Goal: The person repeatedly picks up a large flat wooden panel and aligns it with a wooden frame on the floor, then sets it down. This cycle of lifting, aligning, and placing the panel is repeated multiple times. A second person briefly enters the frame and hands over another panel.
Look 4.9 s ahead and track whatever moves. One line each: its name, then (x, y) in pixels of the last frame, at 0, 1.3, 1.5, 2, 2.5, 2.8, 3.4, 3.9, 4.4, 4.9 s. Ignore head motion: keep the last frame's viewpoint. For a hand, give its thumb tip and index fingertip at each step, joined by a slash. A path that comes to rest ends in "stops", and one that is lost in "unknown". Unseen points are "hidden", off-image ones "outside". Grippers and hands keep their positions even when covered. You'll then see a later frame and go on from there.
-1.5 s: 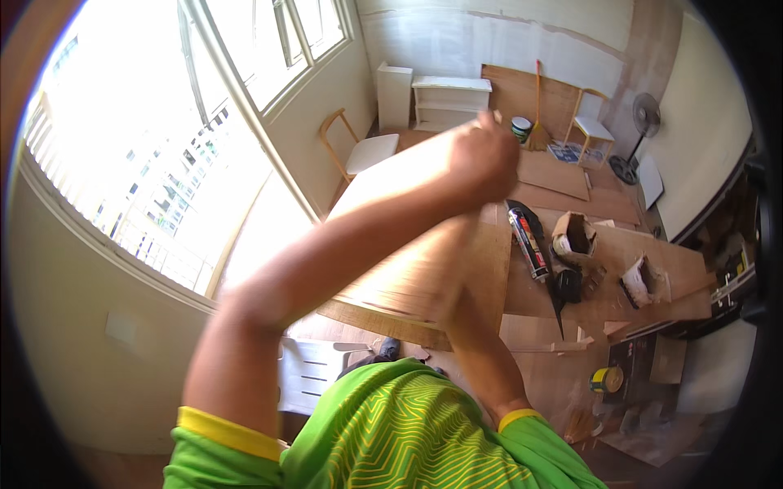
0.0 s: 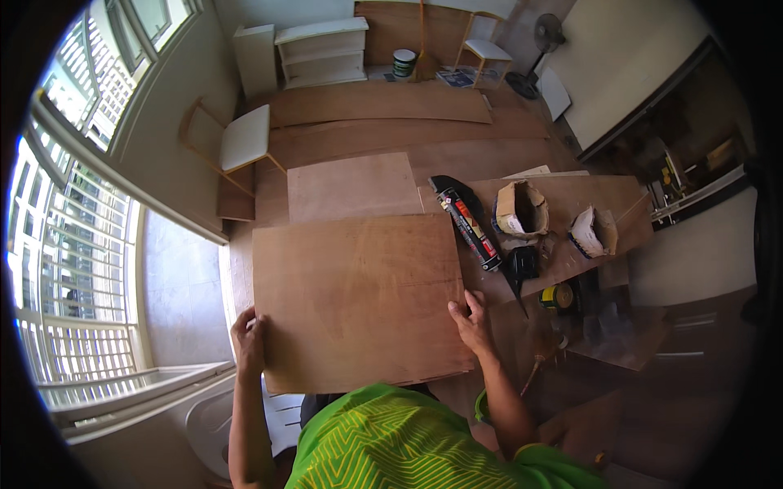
stack of brown plywood panels: (361, 302) (381, 300) (383, 301) (377, 302) (376, 305) (339, 307) (357, 306) (359, 304) (352, 312) (336, 316)
left hand: (261, 317)/(260, 309) (293, 323)/(280, 305) (290, 322)/(278, 304) (281, 258)/(273, 238) (283, 284)/(281, 264) (282, 380)/(291, 364) (309, 377)/(292, 365) (306, 378)/(295, 367) (309, 385)/(291, 375) (304, 391)/(291, 381)
right hand: (451, 302)/(461, 289) (502, 263)/(507, 258) (504, 264)/(510, 256) (503, 262)/(512, 256) (499, 264)/(505, 257) (411, 221)/(418, 202) (320, 197)/(325, 194) (324, 193)/(328, 192) (331, 195)/(336, 194) (327, 204)/(332, 201)

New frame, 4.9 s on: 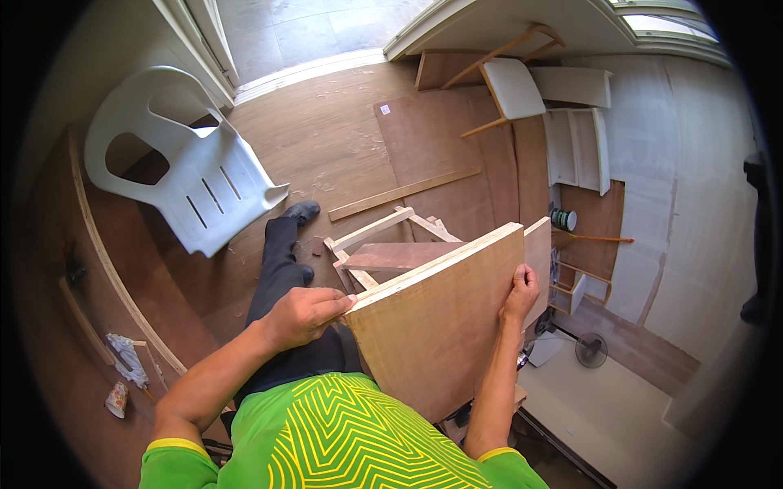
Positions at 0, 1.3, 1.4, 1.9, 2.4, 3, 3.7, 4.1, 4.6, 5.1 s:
stack of brown plywood panels: (440, 320) (384, 309) (381, 307) (444, 331) (444, 330) (441, 323) (448, 338) (450, 339) stops
left hand: (340, 314)/(355, 301) (304, 290)/(295, 291) (301, 288)/(292, 291) (290, 287)/(281, 286) (293, 262)/(285, 264) (328, 210)/(311, 214) (356, 223)/(344, 220) (357, 222)/(348, 216) (352, 210)/(345, 202) (352, 229)/(347, 219)
right hand: (520, 266)/(518, 264) (496, 387)/(502, 384) (493, 387)/(499, 384) (500, 368)/(507, 361) (501, 363)/(512, 358) (383, 405)/(404, 405) (403, 395)/(415, 394) (403, 398)/(413, 395) (409, 400)/(411, 400) (408, 405)/(410, 404)

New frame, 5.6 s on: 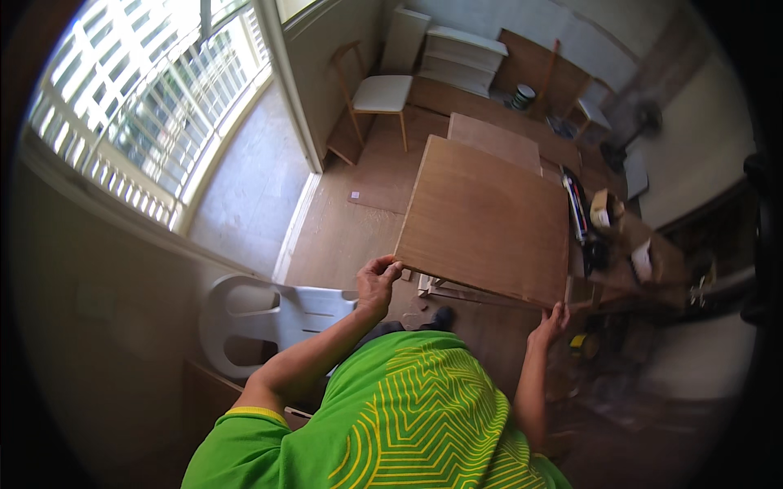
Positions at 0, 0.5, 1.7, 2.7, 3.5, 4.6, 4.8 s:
stack of brown plywood panels: (487, 220) (486, 220) (484, 226) (476, 232) (540, 165) (536, 198) (541, 192)
left hand: (398, 262)/(396, 257) (411, 261)/(408, 260) (382, 234)/(382, 233) (381, 189)/(376, 196) (440, 97)/(438, 102) (426, 131)/(427, 137) (418, 130)/(422, 134)
right hand: (560, 303)/(561, 302) (574, 302)/(576, 298) (548, 297)/(554, 285) (542, 285)/(547, 282) (595, 254)/(597, 247) (574, 264)/(580, 255) (593, 250)/(602, 235)

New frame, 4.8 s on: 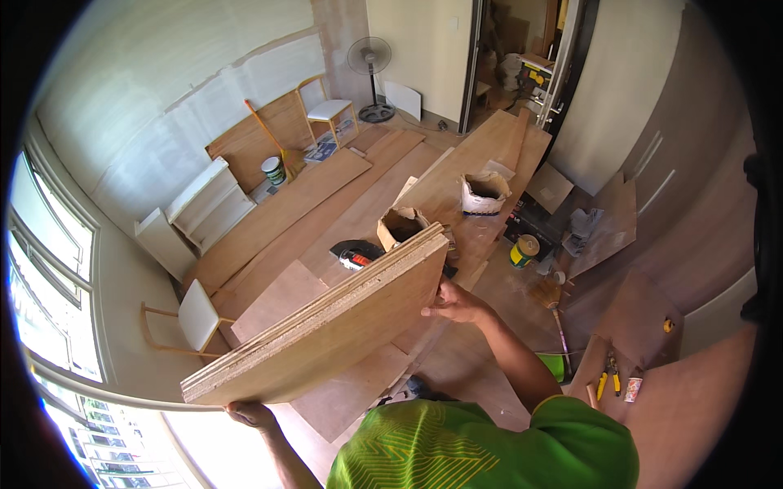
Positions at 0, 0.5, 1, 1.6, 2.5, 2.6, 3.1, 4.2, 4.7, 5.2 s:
stack of brown plywood panels: (333, 333) (319, 340) (313, 341) (324, 322) (343, 326) (343, 327) (345, 317) (328, 326) (302, 312) (309, 339)
left hand: (229, 410)/(235, 391) (241, 401)/(239, 382) (221, 389)/(202, 367) (246, 376)/(213, 370) (261, 381)/(221, 377) (259, 383)/(221, 376) (257, 384)/(227, 368) (241, 394)/(222, 365) (202, 365)/(217, 356) (239, 408)/(255, 401)
right hand: (422, 306)/(417, 270) (448, 214)/(439, 216) (458, 205)/(446, 207) (477, 175)/(457, 176) (483, 172)/(471, 183) (482, 173)/(470, 184) (489, 167)/(469, 173) (451, 262)/(441, 246) (376, 276)/(360, 251) (327, 235)/(318, 259)

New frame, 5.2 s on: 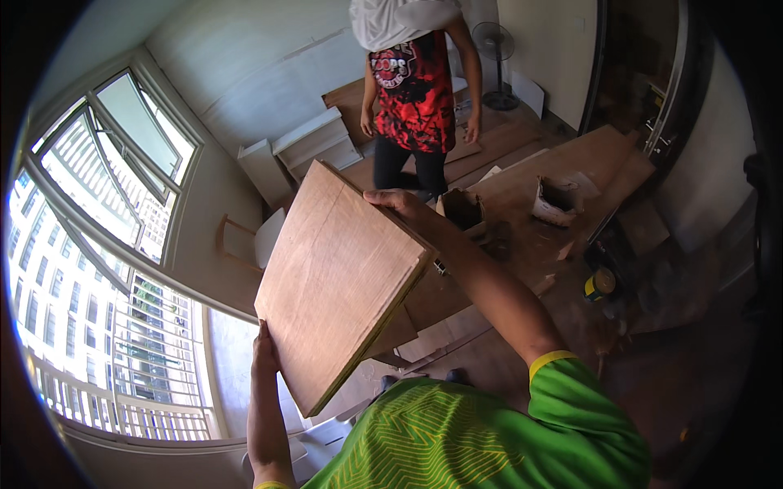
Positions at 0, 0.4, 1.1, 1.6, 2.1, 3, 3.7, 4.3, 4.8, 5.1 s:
stack of brown plywood panels: (336, 281) (334, 285) (383, 242) (445, 192) (455, 187) (409, 191) (411, 192) (383, 193) (508, 170) (588, 219)
left hand: (261, 319)/(279, 320) (268, 321)/(286, 327) (328, 236)/(332, 249) (365, 190)/(361, 205) (374, 180)/(371, 197) (319, 252)/(338, 241) (293, 261)/(306, 240) (346, 267)/(346, 248) (414, 261)/(418, 243) (497, 274)/(499, 243)
right hand: (366, 193)/(355, 211) (377, 184)/(362, 194) (583, 162)/(512, 136) (677, 144)/(646, 116) (659, 152)/(635, 121) (520, 240)/(543, 217) (578, 182)/(574, 165) (469, 186)/(484, 149) (650, 172)/(648, 136) (685, 193)/(674, 189)

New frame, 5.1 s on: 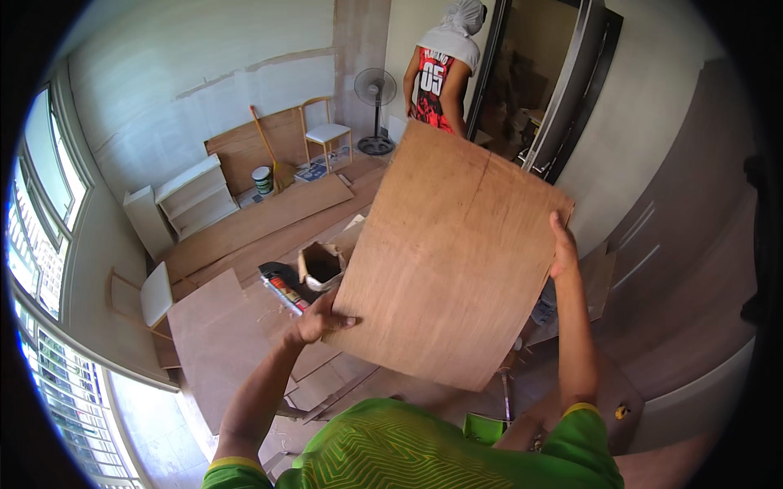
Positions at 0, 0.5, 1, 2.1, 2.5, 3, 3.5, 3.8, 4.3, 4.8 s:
stack of brown plywood panels: (447, 257) (458, 285) (398, 301) (230, 367) (231, 359) (230, 368) (231, 365) (236, 370) (239, 374) (239, 381)
left hand: (357, 321)/(359, 291) (412, 346)/(390, 332) (350, 381)/(337, 365) (212, 436)/(216, 433) (207, 432)/(211, 430) (199, 436)/(204, 436) (200, 430)/(206, 430) (207, 435)/(213, 433) (205, 442)/(219, 444) (199, 444)/(213, 449)
right hand: (555, 214)/(543, 212) (532, 250)/(517, 251) (474, 228)/(459, 235) (273, 336)/(281, 321) (267, 335)/(274, 320) (270, 353)/(279, 334) (303, 392)/(309, 377) (310, 392)/(315, 380) (311, 402)/(316, 387) (327, 432)/(330, 409)

